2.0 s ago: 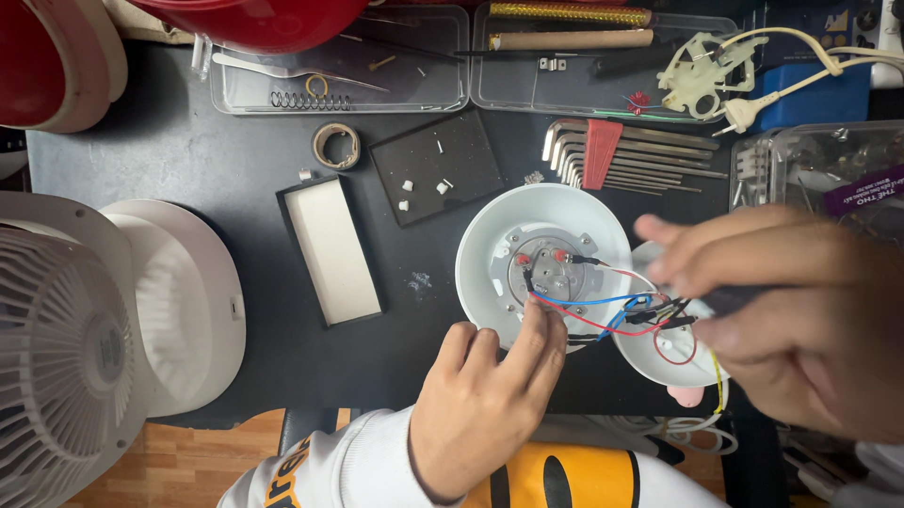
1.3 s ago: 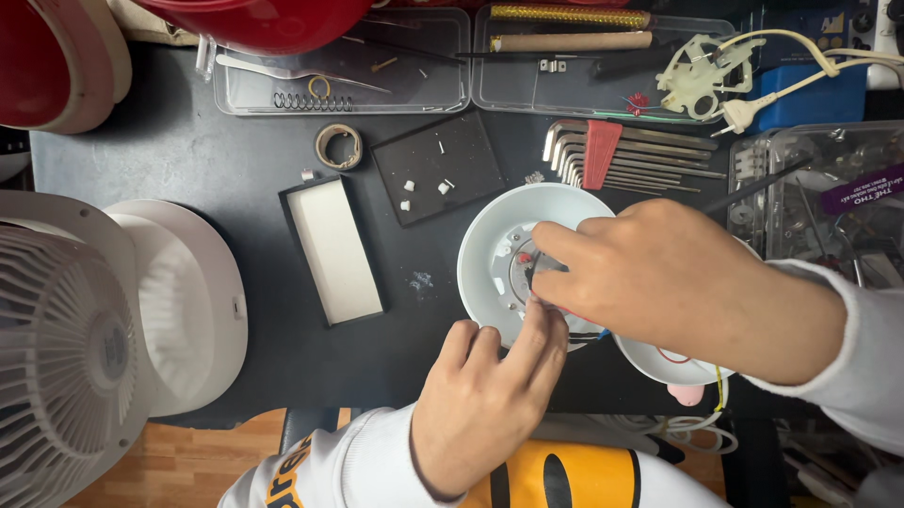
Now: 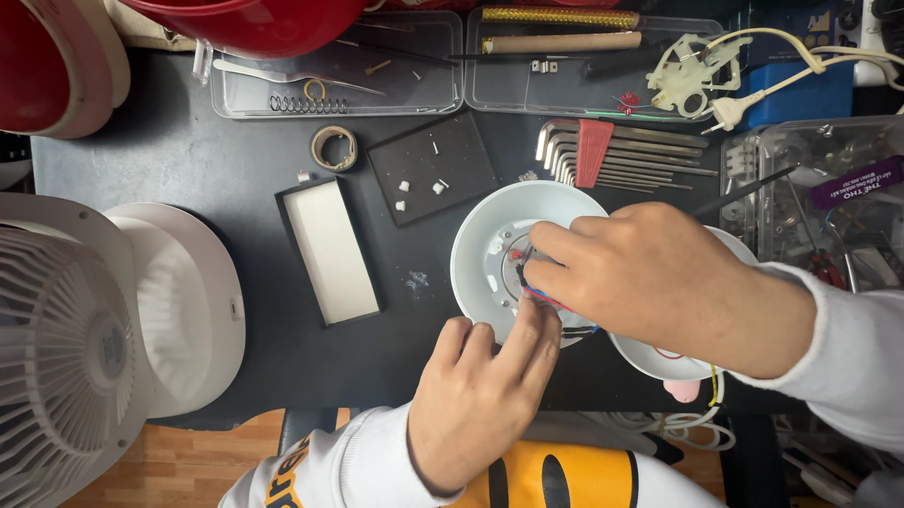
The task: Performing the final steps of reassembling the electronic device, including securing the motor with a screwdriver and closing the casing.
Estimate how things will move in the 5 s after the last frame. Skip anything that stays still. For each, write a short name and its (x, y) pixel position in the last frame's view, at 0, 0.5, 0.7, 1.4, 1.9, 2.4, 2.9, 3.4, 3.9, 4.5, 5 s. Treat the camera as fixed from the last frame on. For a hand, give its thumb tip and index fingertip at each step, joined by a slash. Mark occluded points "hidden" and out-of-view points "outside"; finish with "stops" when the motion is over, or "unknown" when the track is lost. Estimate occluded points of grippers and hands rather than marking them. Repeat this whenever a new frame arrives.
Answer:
black and green screwdriver: (699, 213) (693, 215) (695, 215) (659, 261) (594, 256) (591, 265) (579, 267) (583, 278) (583, 316) (583, 318) (570, 311)
right hand: (578, 255)/(573, 281) (573, 250)/(576, 279) (603, 257)/(578, 280) (755, 303)/(744, 290) (614, 270)/(630, 245) (596, 295)/(589, 241) (604, 296)/(598, 272) (602, 305)/(614, 278) (624, 359)/(610, 340) (610, 350)/(618, 336) (572, 372)/(577, 329)

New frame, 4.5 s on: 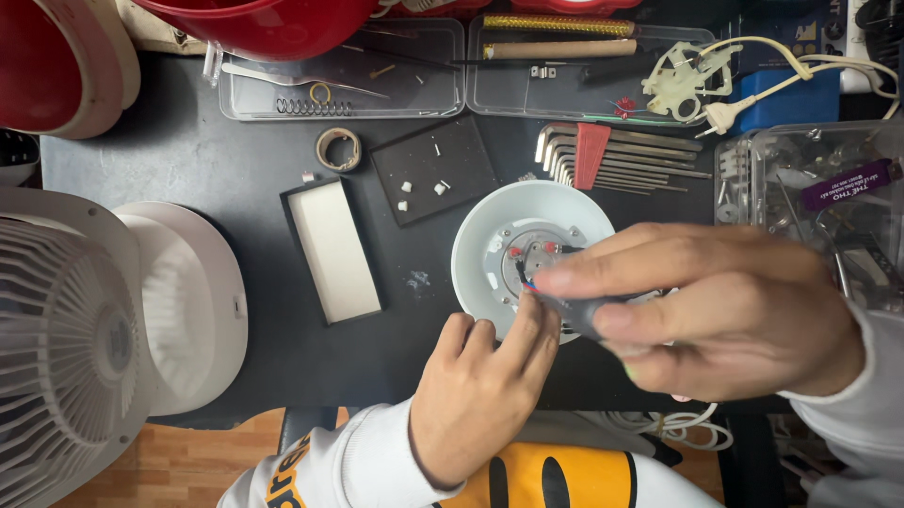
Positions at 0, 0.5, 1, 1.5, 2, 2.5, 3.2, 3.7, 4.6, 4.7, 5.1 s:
black and green screwdriver: (579, 308) (567, 301) (569, 317) (563, 315) (570, 318) (574, 316) (573, 329) (573, 302) (578, 322) (576, 324) (578, 307)
left hand: (523, 337)/(547, 306) (530, 342)/(548, 315) (530, 340)/(545, 322) (523, 344)/(542, 327) (523, 341)/(546, 311) (525, 339)/(544, 318) (529, 338)/(542, 330) (532, 338)/(545, 315) (520, 341)/(547, 319) (525, 342)/(540, 324) (527, 340)/(549, 307)
right hand: (606, 340)/(613, 323) (570, 360)/(574, 317) (604, 365)/(584, 342) (605, 362)/(566, 352) (577, 366)/(583, 343) (613, 343)/(593, 339) (597, 366)/(597, 348) (597, 331)/(599, 321) (603, 349)/(612, 347) (596, 370)/(604, 347) (577, 358)/(608, 322)

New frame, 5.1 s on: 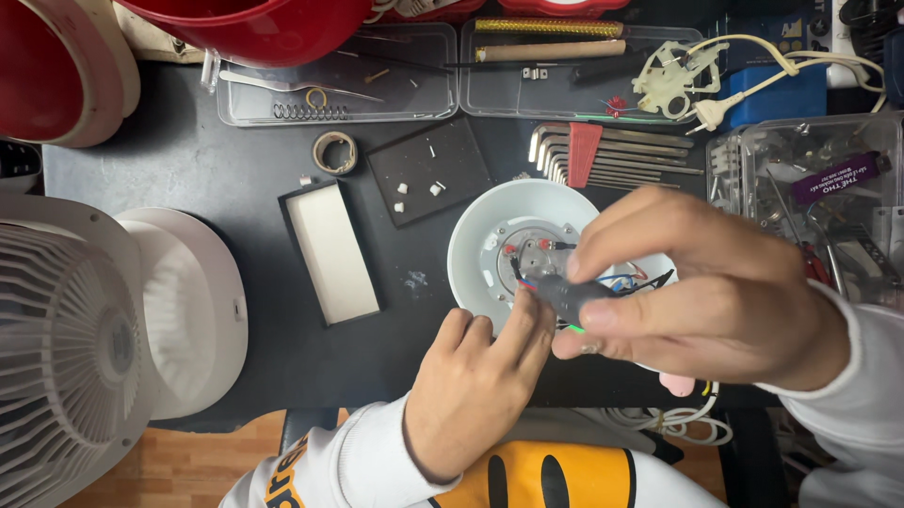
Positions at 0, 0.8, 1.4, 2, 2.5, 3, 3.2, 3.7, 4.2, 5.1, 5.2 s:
black and green screwdriver: (568, 298) (568, 305) (578, 312) (557, 324) (569, 314) (578, 300) (567, 311) (564, 315) (561, 311) (566, 300) (560, 322)
left hand: (522, 335)/(543, 303) (522, 334)/(541, 314) (522, 336)/(545, 305) (513, 341)/(522, 347) (519, 341)/(534, 321) (521, 336)/(544, 306) (521, 336)/(537, 318) (520, 341)/(528, 333) (517, 343)/(526, 334) (517, 338)/(543, 313) (518, 333)/(530, 330)
right hand: (568, 348)/(595, 311) (592, 341)/(588, 338) (576, 374)/(590, 349) (596, 366)/(553, 352) (589, 364)/(575, 347) (565, 357)/(591, 310) (613, 366)/(580, 322) (585, 354)/(570, 347) (574, 349)/(565, 336) (589, 372)/(569, 322) (606, 371)/(582, 337)

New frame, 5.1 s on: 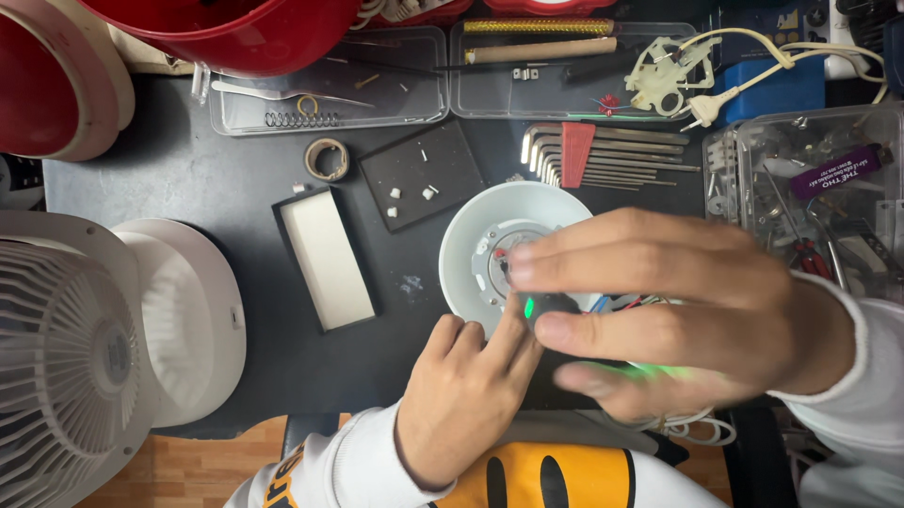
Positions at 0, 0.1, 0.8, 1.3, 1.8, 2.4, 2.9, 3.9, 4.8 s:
black and green screwdriver: (545, 308) (539, 330) (553, 310) (644, 296) hidden hidden hidden (745, 311) (602, 233)
round white appliance body with metal plate and wires: (520, 261) (520, 261) (520, 261) (520, 261) (524, 274) (532, 280) (525, 276) (507, 253) (521, 245)
left hand: (508, 343)/(534, 316) (509, 338)/(522, 334) (512, 344)/(529, 325) (508, 344)/(538, 305) (522, 330)/(530, 314) (521, 324)/(529, 311) (529, 332)/(530, 317) (516, 319)/(504, 304) (515, 319)/(514, 311)
right hand: (570, 380)/(548, 330) (586, 380)/(561, 346) (551, 365)/(570, 324) (641, 335)/(730, 311) (595, 354)/(580, 359) (559, 339)/(558, 318) (562, 326)/(562, 305) (824, 268)/(789, 298) (639, 207)/(645, 185)

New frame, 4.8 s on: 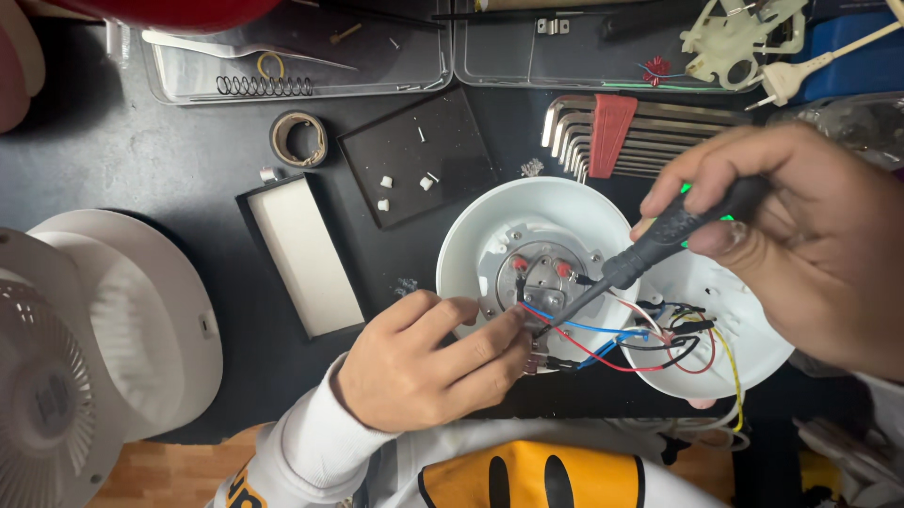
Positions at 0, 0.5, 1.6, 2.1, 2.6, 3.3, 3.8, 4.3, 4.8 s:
black and green screwdriver: (638, 255) (630, 249) hidden hidden hidden hidden hidden hidden (685, 275)
round white appliance body with metal plate and wires: (534, 272) (541, 281) (540, 293) (562, 288) (588, 286) (600, 278) (596, 269) (613, 262) (614, 257)
round white base cover with wires: (702, 310) (702, 310) (702, 310) (708, 374) (692, 404) (689, 408) (645, 413) (659, 404) (659, 404)
left hand: (521, 358)/(521, 345) (537, 369)/(526, 350) (534, 371)/(520, 364) (511, 355)/(523, 336) (500, 329)/(504, 337) (511, 315)/(521, 301) (495, 274)/(503, 279) (499, 279)/(518, 269) (495, 279)/(516, 272)
right hand: (694, 229)/(704, 196) (661, 215)/(655, 184) (640, 194)/(601, 166) (663, 264)/(620, 183) (677, 295)/(677, 211) (691, 298)/(692, 226) (709, 318)/(699, 262) unknown

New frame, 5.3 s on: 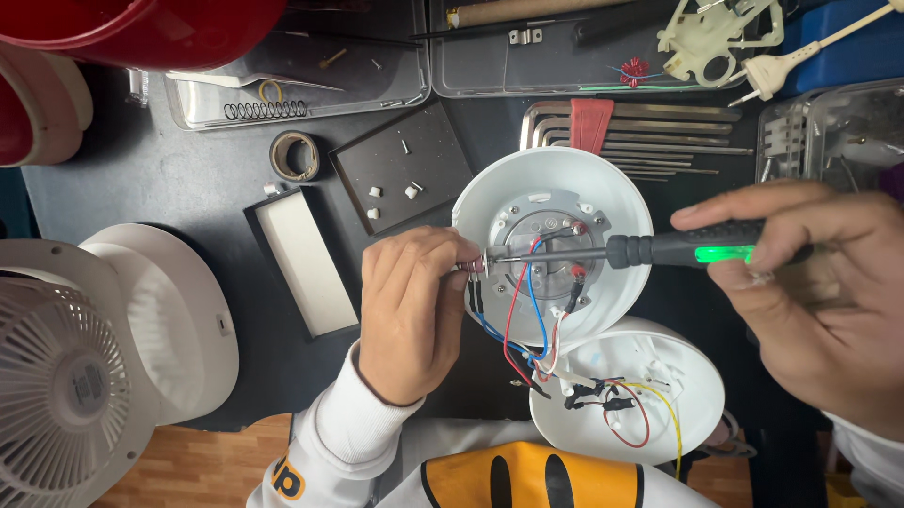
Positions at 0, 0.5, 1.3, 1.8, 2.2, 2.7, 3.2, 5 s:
black and green screwdriver: (643, 251) (641, 255) (641, 247) (638, 239) (632, 250) (633, 255) (633, 255) (691, 243)
right hand: (721, 260)/(769, 268) (719, 264)/(753, 253) (714, 252)/(740, 231) (707, 238)/(721, 217) (711, 271)/(746, 211) (723, 271)/(740, 216) (709, 279)/(721, 219) (808, 258)/(781, 225)

